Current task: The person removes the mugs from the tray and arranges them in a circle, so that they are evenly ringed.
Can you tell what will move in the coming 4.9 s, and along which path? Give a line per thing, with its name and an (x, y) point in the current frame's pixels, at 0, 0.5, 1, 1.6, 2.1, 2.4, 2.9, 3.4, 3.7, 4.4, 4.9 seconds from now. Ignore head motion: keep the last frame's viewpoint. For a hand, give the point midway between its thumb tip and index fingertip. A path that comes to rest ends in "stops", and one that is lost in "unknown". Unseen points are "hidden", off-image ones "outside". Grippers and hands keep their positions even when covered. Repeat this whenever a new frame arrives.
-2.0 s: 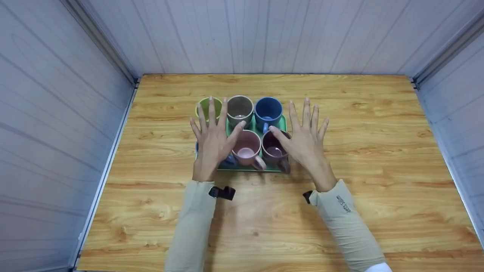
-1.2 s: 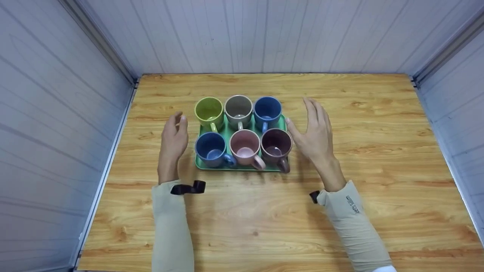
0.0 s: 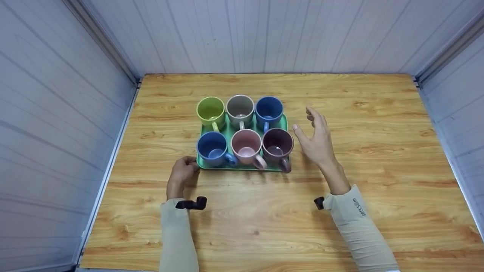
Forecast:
dark purple mug: (278, 145) (278, 145) (278, 145) (277, 145) (277, 144) (278, 145) (278, 145) (284, 141) (289, 137) (301, 126) (310, 118)
right hand: (298, 115) (288, 125) (282, 132) (277, 139) (277, 141) (277, 142) (277, 142) (282, 139) (288, 134) (300, 122) (310, 115)

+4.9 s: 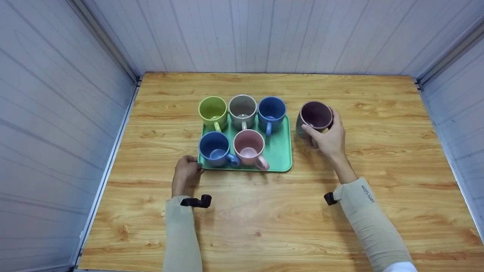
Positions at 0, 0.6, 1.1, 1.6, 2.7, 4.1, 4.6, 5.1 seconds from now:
dark purple mug: (314, 119) (318, 114) (316, 109) (316, 107) (316, 107) (320, 106) stops
right hand: (313, 116) (316, 110) (314, 104) (315, 102) (318, 103) (295, 95) (283, 100) (278, 106)

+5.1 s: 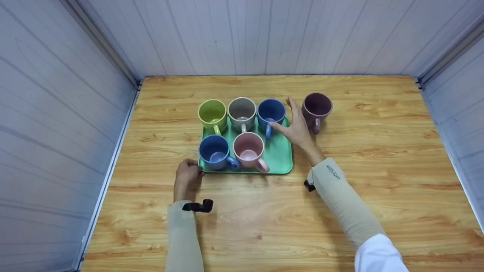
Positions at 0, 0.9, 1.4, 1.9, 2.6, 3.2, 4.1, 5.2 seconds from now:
blue mug: (271, 114) (271, 114) (272, 114) (271, 114) (274, 106) (288, 92) (327, 79) (357, 90)

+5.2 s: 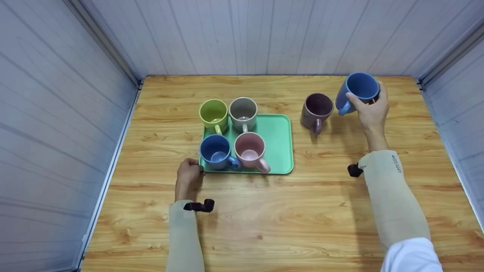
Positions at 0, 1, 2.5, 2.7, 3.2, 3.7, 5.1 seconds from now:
blue mug: (359, 91) (350, 109) stops
right hand: (357, 85) (348, 105) (353, 104) (351, 102) (337, 101) (316, 106) (265, 136)

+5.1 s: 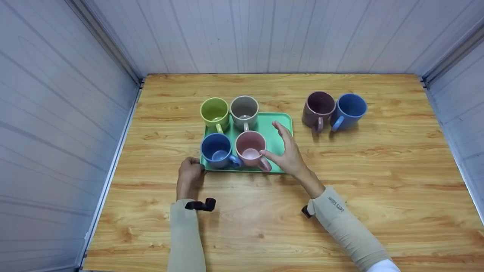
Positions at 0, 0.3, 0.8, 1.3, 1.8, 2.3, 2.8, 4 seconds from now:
pink mug: (250, 147) (250, 147) (250, 147) (250, 147) (251, 147) (256, 146) (268, 139) (306, 134)
right hand: (266, 135) (260, 139) (253, 144) (250, 145) (251, 145) (255, 143) (269, 138) (308, 132)

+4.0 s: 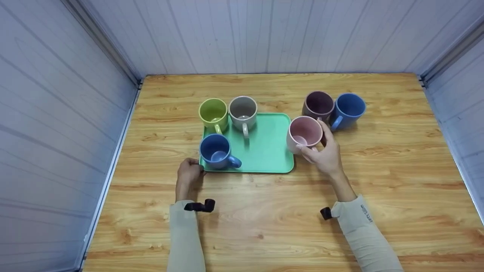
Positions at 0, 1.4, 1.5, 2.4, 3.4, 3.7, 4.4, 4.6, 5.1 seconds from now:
pink mug: (305, 134) (313, 139) stops
right hand: (307, 132) (314, 137) (315, 137) (315, 140) (321, 124) (313, 117) (283, 103) (276, 102) (266, 102)

